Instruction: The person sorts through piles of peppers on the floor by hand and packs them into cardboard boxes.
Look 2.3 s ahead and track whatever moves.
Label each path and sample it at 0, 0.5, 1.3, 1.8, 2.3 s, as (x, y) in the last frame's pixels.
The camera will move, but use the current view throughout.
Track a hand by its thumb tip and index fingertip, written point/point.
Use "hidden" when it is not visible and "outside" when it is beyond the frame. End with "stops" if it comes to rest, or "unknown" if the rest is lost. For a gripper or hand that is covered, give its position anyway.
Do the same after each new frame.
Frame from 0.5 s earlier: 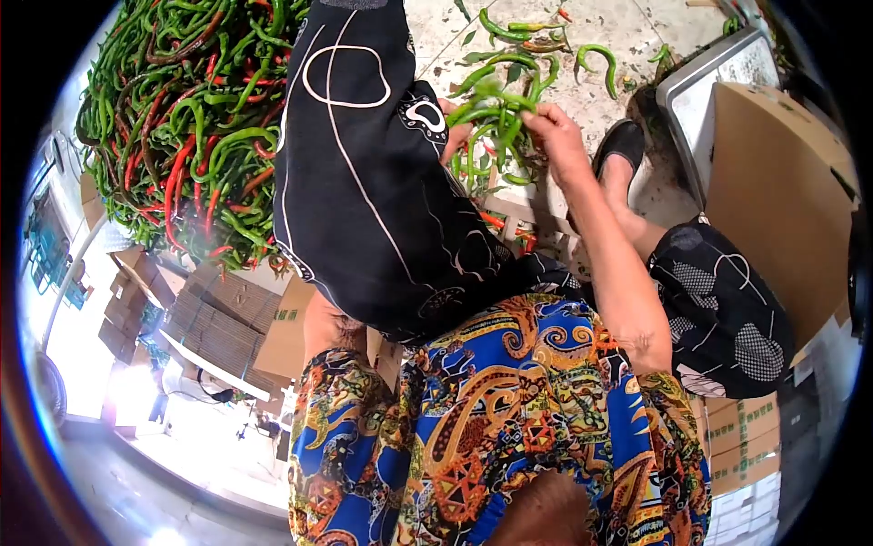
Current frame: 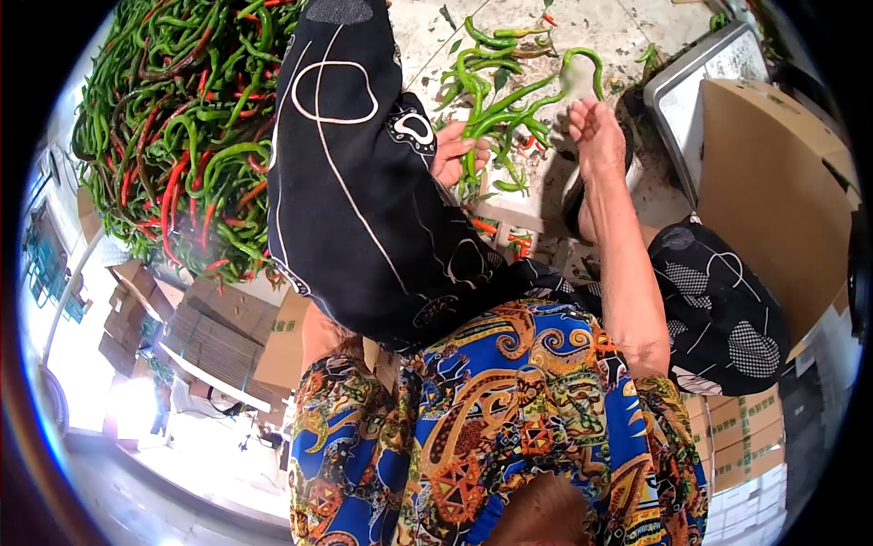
bunch of green peppers: (494, 117) (520, 139) (532, 131) (530, 146) (547, 128)
long curved green pepper: hidden hidden (519, 59) (531, 52) (557, 65)
left hand: (471, 141)/(480, 133) (507, 153)/(517, 157) (526, 113)/(524, 90) (527, 113)/(540, 104) (491, 99)/(498, 101)
right hand: (598, 99)/(581, 97) (507, 128)/(503, 132) (517, 145)/(509, 124) (532, 128)/(518, 102) (548, 109)/(535, 104)

